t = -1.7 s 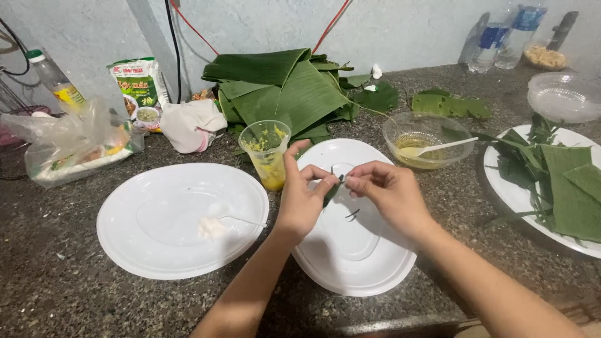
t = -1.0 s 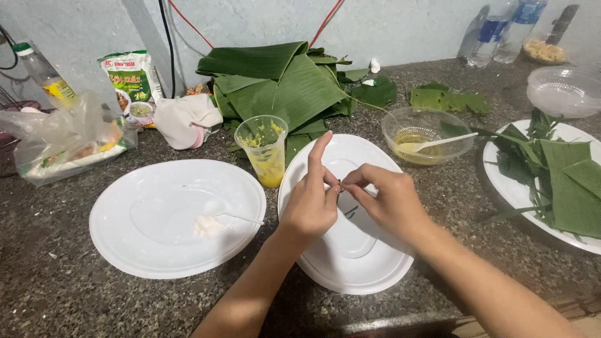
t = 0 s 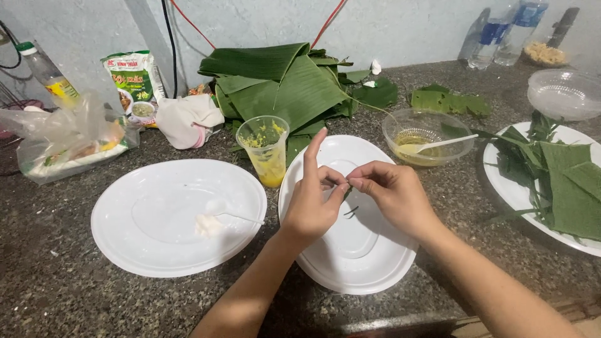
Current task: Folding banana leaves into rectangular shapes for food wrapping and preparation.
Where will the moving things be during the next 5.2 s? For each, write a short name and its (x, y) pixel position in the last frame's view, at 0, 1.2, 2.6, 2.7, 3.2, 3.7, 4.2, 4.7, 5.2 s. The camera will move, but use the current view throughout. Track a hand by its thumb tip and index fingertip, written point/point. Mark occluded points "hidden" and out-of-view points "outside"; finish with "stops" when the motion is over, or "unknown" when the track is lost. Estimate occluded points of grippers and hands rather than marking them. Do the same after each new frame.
small folded banana leaf: (347, 191) (349, 189) (353, 195) (353, 195) (352, 194) (348, 199) (347, 204) (347, 203) (346, 199)
left hand: (342, 188)/(321, 130) (344, 186)/(322, 129) (353, 181)/(357, 177) (353, 181)/(356, 175) (345, 182)/(346, 172) (346, 181)/(346, 182) (341, 184)/(343, 190) (335, 189)/(334, 193) (337, 190)/(336, 195)
right hand: (350, 182)/(348, 175) (352, 179)/(351, 175) (358, 173)/(353, 186) (358, 173)/(353, 186) (358, 170)/(354, 179) (353, 174)/(351, 185) (350, 178)/(350, 185) (358, 180)/(360, 186) (362, 178)/(364, 184)

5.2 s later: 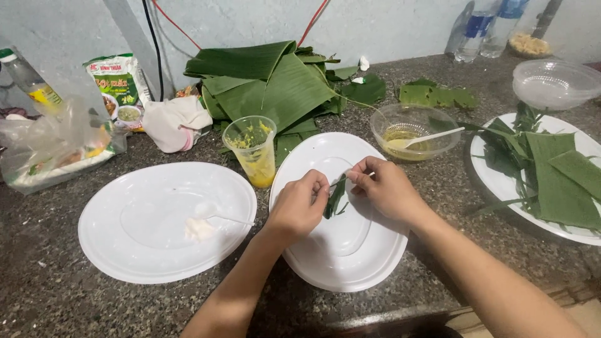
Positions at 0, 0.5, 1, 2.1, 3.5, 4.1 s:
small folded banana leaf: (334, 197) (330, 199) (330, 200) (329, 194) (333, 202) (334, 211)
left hand: (325, 189)/(325, 193) (320, 176)/(326, 181) (326, 186)/(329, 190) (323, 183)/(327, 187) (331, 188)/(338, 190) (332, 198)/(335, 200)
right hand: (350, 175)/(352, 181) (344, 176)/(344, 182) (337, 185)/(336, 182) (336, 186)/(337, 186) (337, 189)/(337, 189) (337, 199)/(336, 197)

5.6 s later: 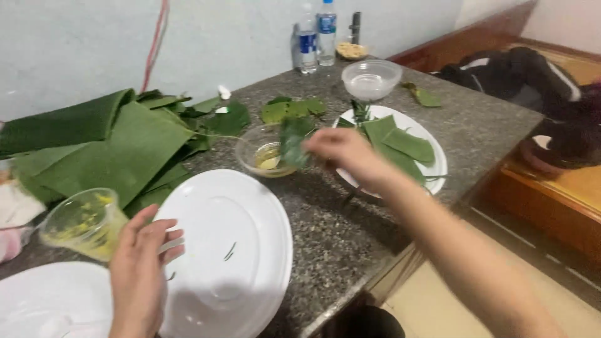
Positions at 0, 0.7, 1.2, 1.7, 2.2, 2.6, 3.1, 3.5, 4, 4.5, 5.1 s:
small folded banana leaf: (295, 143) (352, 153) (356, 160) stops
long rectangular banana leaf strip: (388, 152) (388, 152) (388, 152) (388, 152) (392, 136) (390, 130) (384, 145) (374, 151) (368, 150) (363, 142) (362, 141)
broad banana leaf piece: hidden hidden hidden hidden hidden hidden hidden (407, 174) (418, 147) (396, 151) (400, 160)
left hand: (158, 226)/(157, 208) (158, 229)/(151, 211) (163, 231)/(157, 212) (173, 232)/(159, 206) (171, 232)/(158, 205) (216, 228)/(222, 208) (295, 212)/(303, 193) (393, 154)/(356, 147) (366, 150)/(336, 143) (362, 146)/(345, 126) (328, 174)/(322, 135)
right hand: (307, 145)/(302, 155) (358, 148)/(360, 151) (377, 143)/(373, 149) (406, 146)/(413, 145) (398, 156)/(406, 171) (425, 116)/(430, 124) (415, 141)/(425, 152) (400, 160)/(397, 166) (428, 133)/(435, 136) (397, 173)/(399, 164) (345, 160)/(344, 158)

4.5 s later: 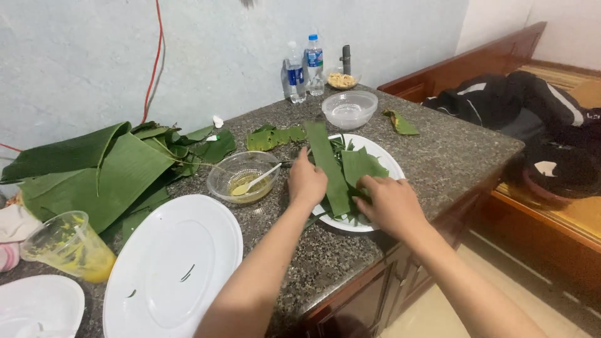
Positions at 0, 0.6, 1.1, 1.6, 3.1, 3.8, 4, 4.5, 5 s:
long rectangular banana leaf strip: (328, 169) (284, 183) (121, 256) (4, 326) outside outside (116, 254) (97, 223) (102, 233)
left hand: (320, 174)/(309, 154) (250, 203)/(248, 167) (58, 259)/(70, 252) (48, 282)/(65, 274) (69, 293)/(96, 283) (154, 304)/(177, 283) (140, 238)/(147, 219) (133, 235)/(143, 235) (148, 244)/(150, 234)
right hand: (357, 200)/(361, 191) (278, 190)/(285, 187) (152, 252)/(161, 287) (153, 261)/(148, 216) outside/(91, 331) (140, 316)/(126, 294) (149, 273)/(142, 253) (138, 242)/(123, 225) (139, 251)/(122, 230)

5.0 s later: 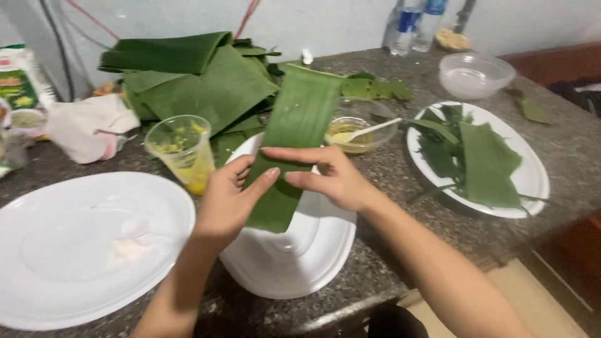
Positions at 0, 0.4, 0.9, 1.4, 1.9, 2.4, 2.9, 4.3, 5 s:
long rectangular banana leaf strip: (293, 148) (292, 152) (292, 152) (292, 154) (296, 152) (295, 153) (296, 153) (269, 145) (258, 188)
left hand: (285, 173)/(282, 161) (289, 174)/(293, 171) (289, 175)/(292, 167) (286, 175)/(288, 169) (285, 172)/(288, 171) (285, 173)/(288, 172) (285, 175)/(288, 167) (263, 161)/(271, 158) (260, 172)/(263, 169)
right hand: (283, 178)/(266, 150) (287, 183)/(268, 164) (286, 183)/(267, 165) (284, 184)/(265, 156) (287, 182)/(265, 158) (285, 181)/(264, 158) (285, 180)/(263, 158) (295, 148)/(294, 136) (297, 144)/(332, 84)

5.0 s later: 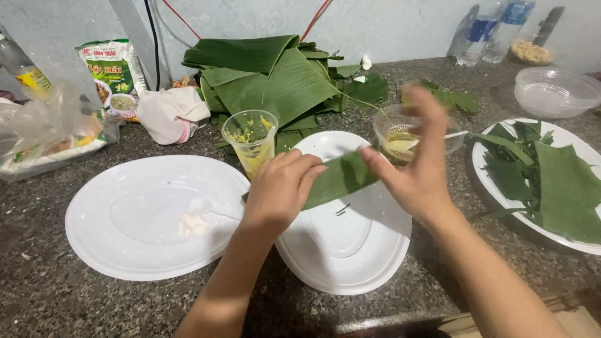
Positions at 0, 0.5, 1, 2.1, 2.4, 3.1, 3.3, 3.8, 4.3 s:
long rectangular banana leaf strip: (319, 183) (330, 187) (326, 184) (328, 123) (346, 146) (355, 190) (334, 190) (339, 190) (352, 214)
left hand: (322, 169)/(323, 166) (325, 177)/(328, 176) (325, 180)/(327, 182) (299, 145)/(302, 140) (336, 164)/(332, 160) (313, 155)/(328, 150) (328, 163)/(329, 140) (324, 157)/(332, 157) (336, 167)/(337, 183)
right hand: (364, 145)/(411, 89) (336, 179)/(334, 174) (333, 182)/(332, 180) (362, 139)/(400, 94) (347, 156)/(337, 158) (370, 156)/(356, 151) (370, 164)/(343, 154) (346, 156)/(342, 155) (340, 167)/(340, 167)

